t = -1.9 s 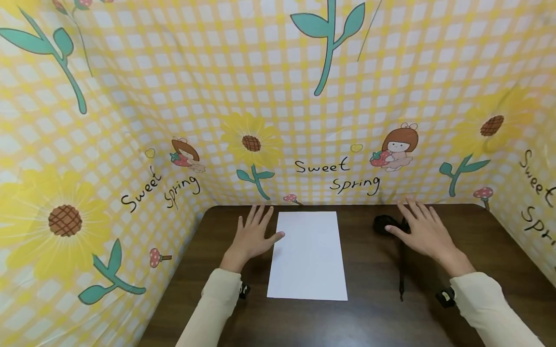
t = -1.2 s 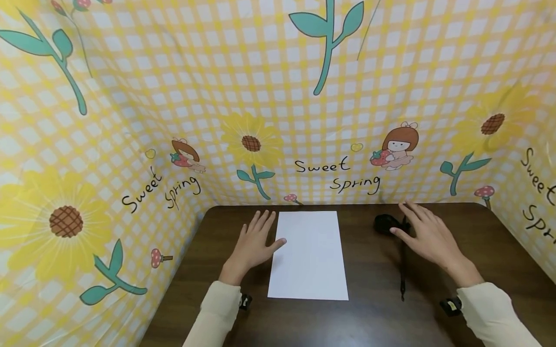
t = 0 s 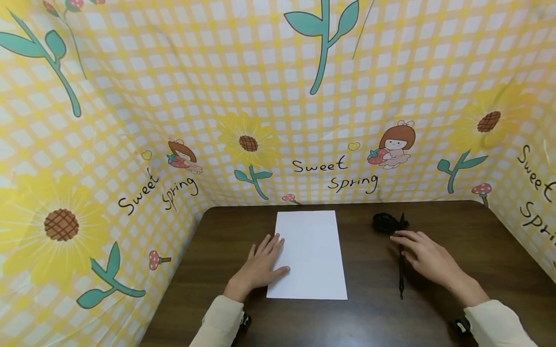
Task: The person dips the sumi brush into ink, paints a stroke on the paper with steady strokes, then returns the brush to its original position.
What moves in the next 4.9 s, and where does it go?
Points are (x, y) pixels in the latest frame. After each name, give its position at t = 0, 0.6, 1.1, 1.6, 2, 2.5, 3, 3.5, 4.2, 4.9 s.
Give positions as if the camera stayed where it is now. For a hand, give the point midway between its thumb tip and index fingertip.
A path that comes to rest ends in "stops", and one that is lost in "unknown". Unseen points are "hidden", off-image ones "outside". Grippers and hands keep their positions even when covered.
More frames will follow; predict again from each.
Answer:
dark sumi calligraphy brush: (401, 255) (401, 255) (401, 255) (401, 254) (401, 252) (403, 247) (403, 237) (402, 226) (405, 213) (409, 209)
right hand: (385, 244) (386, 251) (386, 255) (388, 257) (388, 256) (389, 249) (390, 240) (388, 228) (390, 215) (392, 207)

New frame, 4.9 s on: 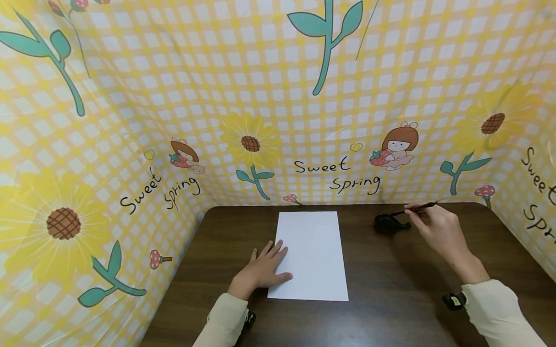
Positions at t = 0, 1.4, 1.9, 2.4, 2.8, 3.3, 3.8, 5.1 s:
dark sumi calligraphy brush: (412, 210) (421, 216) (422, 216) (426, 212) (428, 209) (429, 213) (429, 211) (441, 216)
right hand: (394, 208) (400, 215) (400, 215) (405, 212) (407, 209) (407, 213) (409, 211) (426, 212)

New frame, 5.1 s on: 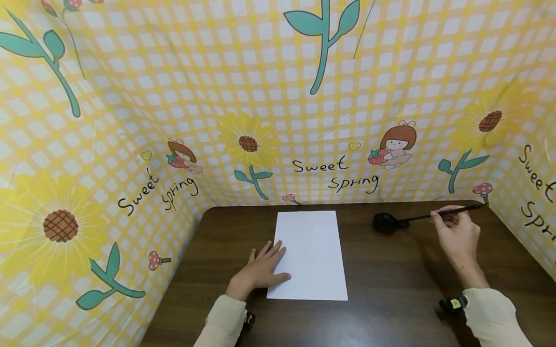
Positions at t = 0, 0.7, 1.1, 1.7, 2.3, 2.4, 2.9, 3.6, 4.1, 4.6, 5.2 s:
dark sumi calligraphy brush: (440, 214) (445, 214) (445, 213) (441, 216) (445, 217) (445, 217) (448, 217) (452, 214) (447, 210) (441, 205) (435, 202)
right hand: (424, 211) (428, 211) (428, 209) (424, 213) (427, 213) (428, 213) (431, 214) (434, 211) (429, 206) (423, 202) (418, 198)

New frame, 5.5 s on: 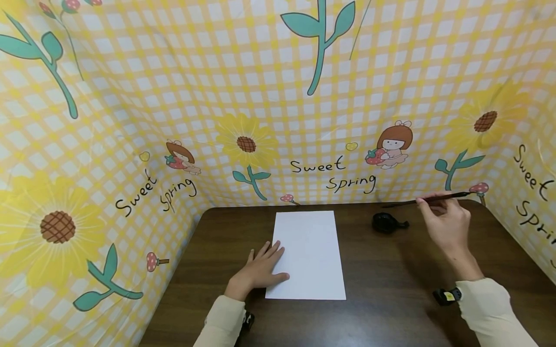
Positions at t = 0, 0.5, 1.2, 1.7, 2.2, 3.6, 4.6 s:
dark sumi calligraphy brush: (427, 200) (421, 199) (409, 197) (397, 196) (385, 196) (357, 203) (337, 211)
right hand: (410, 197) (404, 196) (391, 194) (381, 194) (369, 195) (341, 201) (322, 210)

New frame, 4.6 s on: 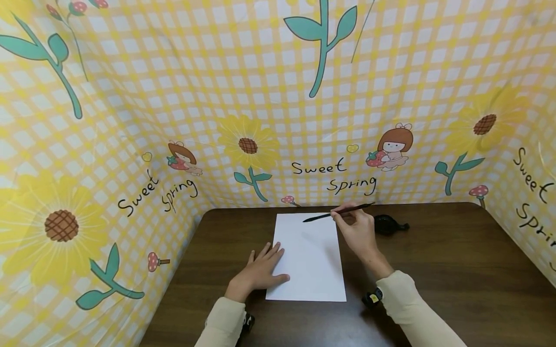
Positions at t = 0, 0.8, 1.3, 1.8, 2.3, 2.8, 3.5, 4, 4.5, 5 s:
dark sumi calligraphy brush: (338, 212) (325, 217) (322, 220) (317, 225) (315, 228) (316, 231) (315, 235) stops
right hand: (323, 211) (310, 216) (306, 220) (303, 223) (302, 227) (302, 229) (302, 233) stops

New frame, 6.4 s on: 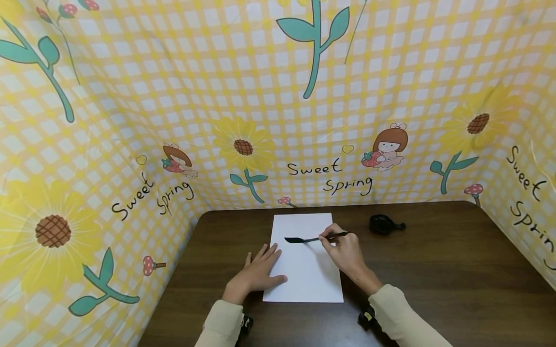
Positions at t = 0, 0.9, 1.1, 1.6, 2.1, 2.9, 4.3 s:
dark sumi calligraphy brush: (324, 237) (331, 237) (333, 237) (336, 237) (340, 237) (343, 237) (347, 236)
right hand: (311, 236) (317, 236) (318, 236) (322, 236) (326, 236) (329, 236) (333, 235)

